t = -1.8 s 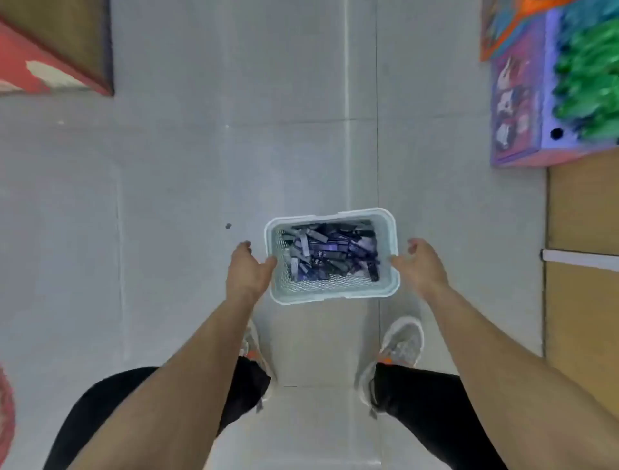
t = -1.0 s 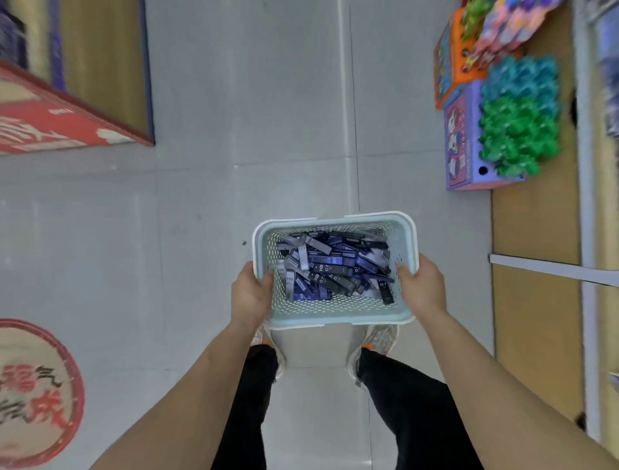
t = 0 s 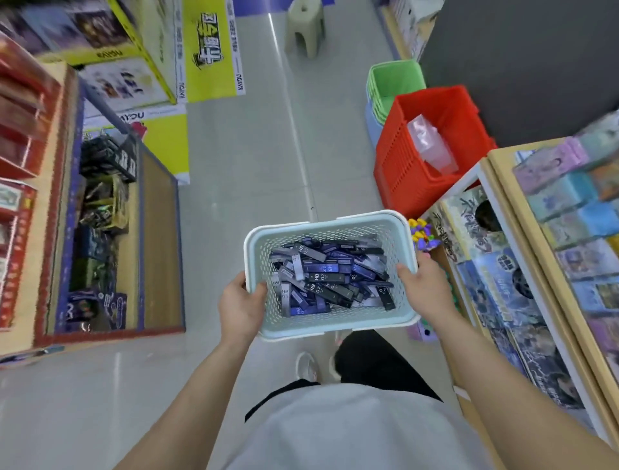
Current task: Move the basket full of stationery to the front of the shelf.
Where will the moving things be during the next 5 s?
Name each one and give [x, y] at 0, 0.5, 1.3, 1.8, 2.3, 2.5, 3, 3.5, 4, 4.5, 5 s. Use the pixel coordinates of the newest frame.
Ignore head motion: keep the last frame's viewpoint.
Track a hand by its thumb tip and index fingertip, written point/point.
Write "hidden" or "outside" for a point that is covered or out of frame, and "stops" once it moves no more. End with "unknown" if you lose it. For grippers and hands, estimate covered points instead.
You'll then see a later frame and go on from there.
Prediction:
pale blue plastic basket of stationery: [332, 276] [310, 114] outside outside outside outside outside outside outside [374, 10] [368, 22]
left hand: [263, 282]/[263, 280] [250, 111]/[252, 114] outside outside outside outside outside outside outside outside [368, 11]/[370, 13]
right hand: [400, 265]/[396, 257] [364, 112]/[359, 112] outside outside outside outside outside outside outside [374, 22]/[373, 25] [367, 35]/[367, 38]

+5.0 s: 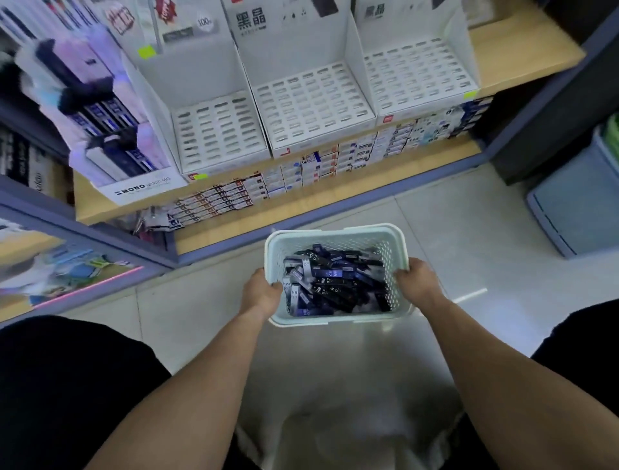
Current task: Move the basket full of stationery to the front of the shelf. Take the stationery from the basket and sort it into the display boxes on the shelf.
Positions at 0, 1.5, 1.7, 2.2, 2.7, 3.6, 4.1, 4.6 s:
handful of blue and black pencil lead cases: hidden hidden hidden [335, 270] [333, 268] [342, 266] [332, 268] [323, 258]
left hand: [277, 283]/[272, 276] [339, 278]/[328, 251] [340, 279]/[331, 250] [342, 279]/[337, 254] [337, 275]/[331, 255] [345, 277]/[332, 252] [334, 273]/[328, 253] [330, 261]/[322, 251]
right hand: [400, 273]/[397, 273] [345, 282]/[347, 261] [345, 280]/[346, 259] [343, 277]/[343, 263] [345, 266]/[346, 259] [346, 281]/[355, 263] [337, 280]/[342, 269] [349, 266]/[345, 268]

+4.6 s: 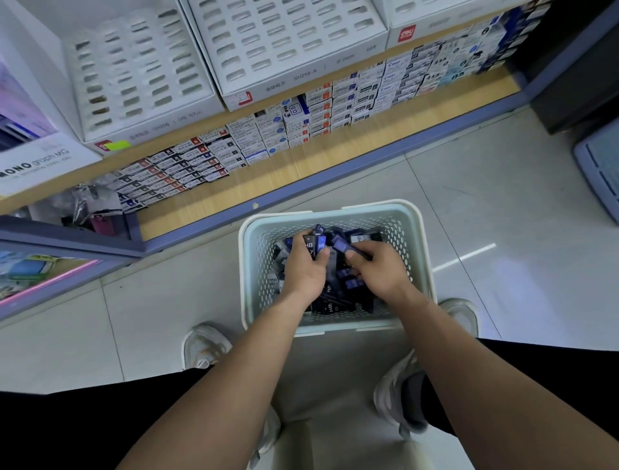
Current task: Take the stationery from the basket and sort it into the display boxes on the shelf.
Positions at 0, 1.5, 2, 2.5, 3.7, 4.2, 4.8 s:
handful of blue and black pencil lead cases: [316, 243] [281, 210] [208, 6] outside outside outside outside
translucent gray pencil lead case: hidden [331, 211] outside outside hidden outside outside
left hand: [325, 247]/[315, 233] [308, 208]/[293, 199] outside outside outside outside outside
right hand: [349, 253]/[344, 255] [329, 206]/[325, 199] outside outside outside outside outside

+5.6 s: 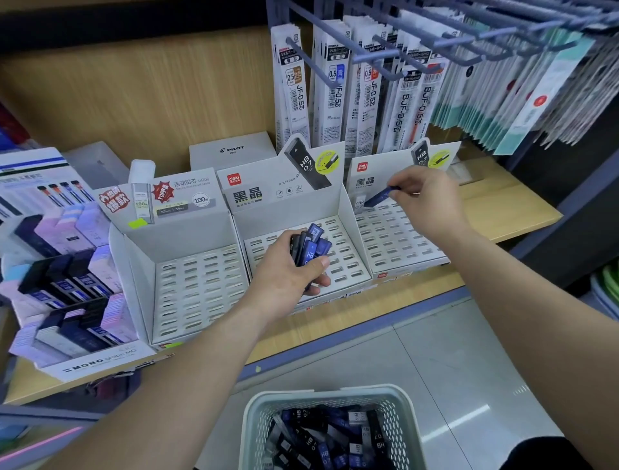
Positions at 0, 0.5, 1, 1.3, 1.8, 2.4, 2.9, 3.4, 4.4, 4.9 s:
blue pencil lead case: [322, 248] [316, 246] [319, 246] [318, 246] [330, 240] [388, 202] [378, 207] stops
blue pencil lead case: hidden hidden hidden hidden [311, 234] [320, 246] [326, 246] [327, 249] [337, 258] [386, 213]
right hand: [394, 191]/[389, 184] [386, 191]/[377, 186] [339, 218]/[336, 220] [324, 238]/[323, 225] [344, 224]/[341, 227] [401, 195]/[396, 185] [390, 198]/[378, 193] [329, 233]/[327, 228] [335, 258]/[332, 240] [392, 204]/[388, 192]

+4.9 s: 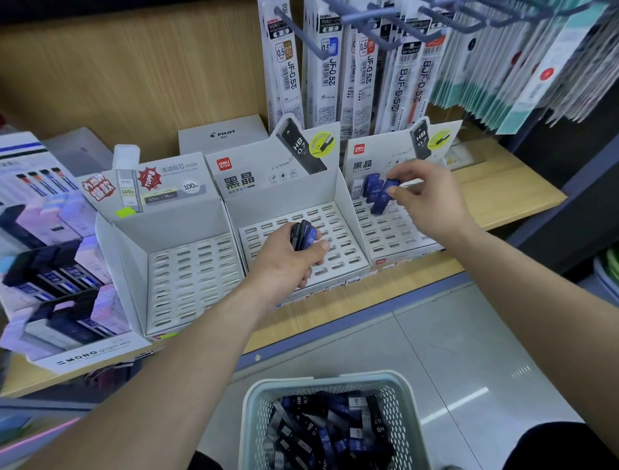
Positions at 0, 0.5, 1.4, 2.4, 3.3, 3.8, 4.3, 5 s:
handful of blue and black pencil lead cases: [304, 236] [306, 234] [306, 233] [305, 235] [317, 241] [310, 240] hidden hidden
blue pencil lead case: [310, 237] [314, 234] [318, 236] [386, 204] hidden hidden [382, 206] [382, 206]
black pencil lead case: hidden [303, 230] [307, 230] [309, 234] [324, 241] [333, 229] [403, 178] [390, 178]
black pencil lead case: hidden [296, 235] [295, 234] [298, 236] [313, 240] [310, 240] [313, 239] [316, 237]
left hand: [325, 241]/[319, 238] [314, 241]/[320, 234] [325, 240]/[323, 228] [315, 243]/[319, 234] [329, 248]/[337, 237] [329, 246]/[335, 236] [320, 244]/[328, 233] [317, 242]/[329, 230]
right hand: [390, 188]/[386, 175] [393, 187]/[389, 177] [322, 224]/[318, 213] [398, 193]/[391, 188] [322, 222]/[329, 227] [348, 225]/[338, 211] [419, 169]/[413, 160] [404, 170]/[392, 164]

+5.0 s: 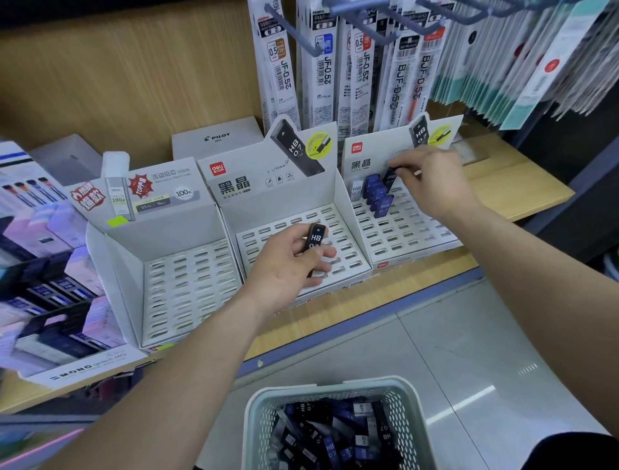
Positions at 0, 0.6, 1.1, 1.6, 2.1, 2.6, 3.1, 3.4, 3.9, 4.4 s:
black pencil lead case: [314, 241] [325, 232] [413, 173] [395, 188] [392, 187] [392, 187] [392, 187] hidden hidden hidden
left hand: [316, 247]/[328, 234] [324, 248]/[331, 231] [340, 259]/[336, 234] [339, 263]/[332, 237] [332, 261]/[325, 235] [311, 432]/[305, 403] outside/[326, 429] outside/[334, 423] outside/[326, 422] outside/[335, 432]
right hand: [405, 170]/[392, 164] [326, 219]/[319, 208] [426, 164]/[420, 154] [408, 181]/[398, 174] [403, 192]/[395, 173] [416, 384]/[411, 353] outside/[370, 426] outside/[364, 420] [352, 469]/[355, 446] [354, 469]/[352, 434]

